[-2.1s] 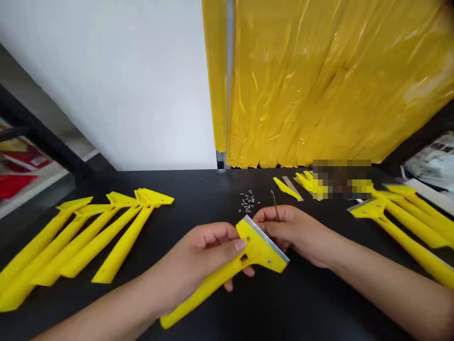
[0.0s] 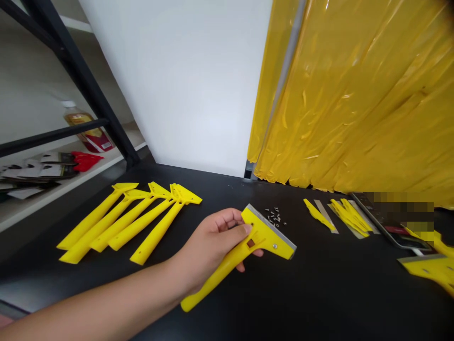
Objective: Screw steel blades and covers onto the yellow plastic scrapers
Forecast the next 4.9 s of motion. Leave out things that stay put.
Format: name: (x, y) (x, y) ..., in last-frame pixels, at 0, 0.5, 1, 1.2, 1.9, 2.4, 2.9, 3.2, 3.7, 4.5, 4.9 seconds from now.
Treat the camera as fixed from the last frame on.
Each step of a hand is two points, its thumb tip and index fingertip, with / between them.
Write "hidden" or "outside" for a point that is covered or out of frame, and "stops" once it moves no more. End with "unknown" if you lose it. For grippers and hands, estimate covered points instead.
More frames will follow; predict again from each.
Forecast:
yellow scraper with blade: (234, 258) (234, 260) (238, 263) (240, 265) (243, 267) (258, 257) (251, 261) (249, 264) (246, 248) (246, 247) (246, 243)
small dark-handled screwdriver: hidden hidden hidden (317, 244) (316, 243) (299, 222) (298, 272) (296, 276) (313, 257) (316, 251) (319, 237)
left hand: (256, 224)/(253, 230) (258, 226)/(255, 231) (264, 231)/(260, 241) (266, 234)/(265, 239) (264, 231)/(264, 240) (262, 261)/(280, 257) (262, 270)/(269, 270) (259, 274)/(266, 278) (255, 257)/(266, 247) (254, 258)/(276, 249) (254, 255)/(268, 246)

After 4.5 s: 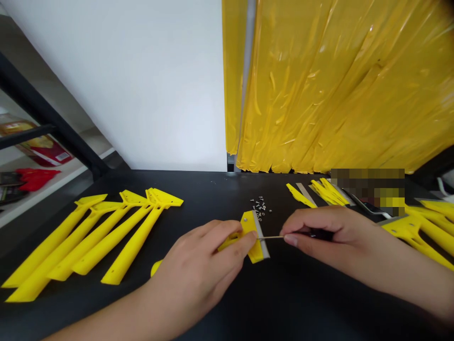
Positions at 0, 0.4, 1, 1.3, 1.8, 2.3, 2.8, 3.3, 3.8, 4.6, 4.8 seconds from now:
yellow scraper with blade: (227, 244) (227, 240) (230, 264) (227, 267) (225, 270) (212, 253) (210, 251) (211, 253) (212, 254) (212, 256) (213, 258)
small dark-handled screwdriver: (297, 235) (298, 220) (283, 230) (286, 228) (289, 226) (289, 192) (299, 188) (290, 191) (288, 193) (296, 191) (299, 190)
left hand: (237, 254)/(258, 240) (236, 251)/(249, 239) (240, 262)/(260, 244) (245, 243)/(252, 230) (241, 234)/(245, 235) (223, 211)/(225, 213) (217, 211)/(219, 209) (218, 210)/(222, 209) (220, 212)/(224, 210) (223, 214)/(225, 212) (228, 216)/(228, 218)
right hand: (285, 237)/(284, 246) (292, 220)/(290, 226) (268, 248)/(267, 244) (266, 241)/(277, 251) (268, 238)/(290, 252) (291, 197)/(289, 198) (296, 185)/(292, 186) (287, 193)/(289, 190) (286, 194)/(288, 192) (294, 192)/(296, 192) (297, 191)/(299, 190)

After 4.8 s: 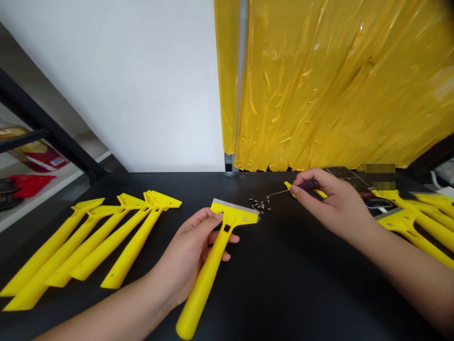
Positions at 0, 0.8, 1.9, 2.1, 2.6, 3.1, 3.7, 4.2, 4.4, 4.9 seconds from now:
yellow scraper with blade: (214, 259) (227, 275) (227, 274) (227, 274) (227, 273) (224, 272) (218, 270) (215, 271) (215, 271) (210, 270)
small dark-handled screwdriver: (296, 188) (292, 220) (288, 223) (287, 223) (289, 224) (289, 231) (284, 237) (282, 238) (280, 236) (275, 228)
small steel screw: hidden (243, 230) (242, 232) (242, 232) (244, 227) (241, 230) (238, 224) (235, 224) (234, 223) (230, 219)
left hand: (227, 216)/(227, 218) (247, 236)/(249, 239) (246, 236)/(249, 239) (246, 236)/(248, 239) (246, 236)/(248, 239) (247, 233)/(242, 239) (246, 230)/(235, 234) (242, 229)/(233, 234) (240, 228)/(233, 234) (235, 223)/(225, 228)
right hand: (295, 189)/(296, 188) (291, 223)/(290, 218) (286, 226)/(285, 222) (286, 226)/(285, 221) (288, 229)/(286, 224) (291, 239)/(289, 241) (285, 244)/(297, 252) (281, 242)/(293, 250) (283, 241)/(291, 248) (280, 236)/(275, 226)

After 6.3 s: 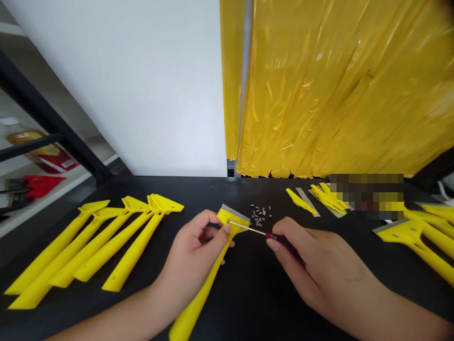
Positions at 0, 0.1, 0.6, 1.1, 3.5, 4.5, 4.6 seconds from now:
yellow scraper with blade: (212, 271) (212, 268) (212, 271) (210, 272) (378, 257) stops
yellow plastic scraper handle: (138, 242) (138, 242) (138, 242) (138, 242) (224, 229) (221, 238) (221, 240)
small dark-handled screwdriver: (271, 236) (271, 233) (269, 230) (267, 235) (312, 202) (305, 206) hidden
steel blade: (306, 201) (306, 201) (306, 201) (306, 201) (306, 201) (305, 213) hidden
yellow plastic blade cover: (299, 201) (299, 201) (299, 201) (299, 201) (299, 201) (301, 211) hidden
left hand: (235, 223)/(227, 231) (235, 224)/(227, 230) (236, 223)/(229, 227) (235, 230)/(237, 229) (245, 225)/(235, 225) (241, 224)/(236, 234) (238, 220)/(233, 237)
right hand: (274, 242)/(278, 244) (275, 241)/(277, 244) (272, 238)/(270, 235) (269, 230)/(275, 257) (313, 208)/(314, 199) (303, 213)/(307, 209) unknown

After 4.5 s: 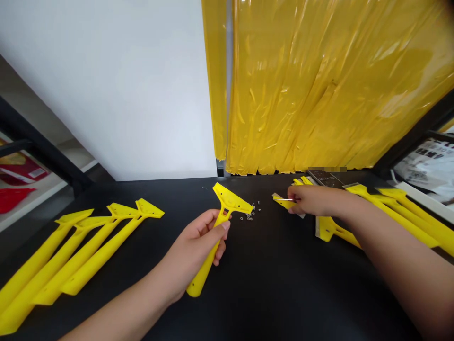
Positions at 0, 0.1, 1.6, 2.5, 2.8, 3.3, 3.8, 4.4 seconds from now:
yellow plastic scraper handle: (216, 234) (216, 236) (214, 278) (206, 278) (203, 275) (207, 279) (208, 280) (211, 283)
small dark-handled screwdriver: (289, 200) hidden hidden hidden (276, 241) (269, 203) (249, 218) (251, 223)
steel blade: (287, 204) hidden (240, 231) (229, 233) (226, 231) (231, 239) (232, 244) (242, 235)
yellow plastic blade cover: (286, 204) hidden (277, 251) (277, 251) (273, 250) (263, 209) (240, 236) (240, 239)
left hand: (234, 219)/(229, 229) (231, 216)/(227, 233) (243, 233)/(245, 248) (234, 222)/(232, 251) (232, 221)/(231, 244) (238, 224)/(235, 250) (237, 227)/(238, 253) (243, 241)/(238, 251)

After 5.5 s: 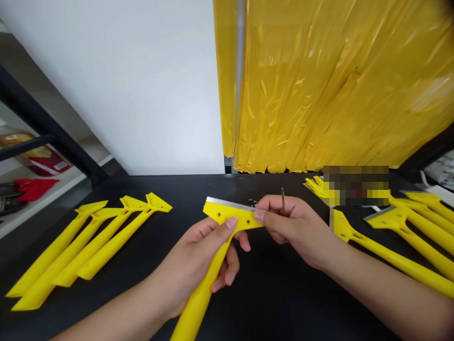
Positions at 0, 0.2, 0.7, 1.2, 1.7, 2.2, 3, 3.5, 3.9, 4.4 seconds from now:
yellow plastic scraper handle: (213, 265) (212, 267) (204, 257) (206, 258) (206, 264) (206, 262) (206, 264) (206, 263) (201, 258) (202, 259)
small dark-handled screwdriver: (283, 204) (284, 211) (262, 220) (255, 228) (276, 206) (276, 209) (278, 206) (276, 208) (285, 201) (275, 187)
steel blade: (231, 204) (231, 208) (219, 199) (221, 201) (225, 207) (225, 206) (225, 206) (225, 205) (217, 200) (217, 199)
yellow plastic blade cover: (231, 217) (230, 220) (218, 208) (220, 211) (223, 218) (222, 216) (222, 217) (222, 216) (214, 210) (215, 209)
left hand: (239, 217)/(246, 246) (236, 219)/(241, 255) (223, 209)/(226, 240) (224, 209)/(228, 244) (226, 217)/(230, 252) (228, 214)/(234, 239) (227, 216)/(233, 243) (227, 214)/(234, 240) (221, 211)/(222, 239) (222, 210)/(222, 236)
right hand: (252, 216)/(259, 224) (252, 214)/(259, 228) (263, 216)/(252, 213) (259, 224)/(254, 226) (250, 217)/(253, 221) (251, 226)/(251, 227) (257, 221)/(263, 226) (255, 224)/(254, 225) (261, 203)/(252, 210) (275, 194)/(272, 190)

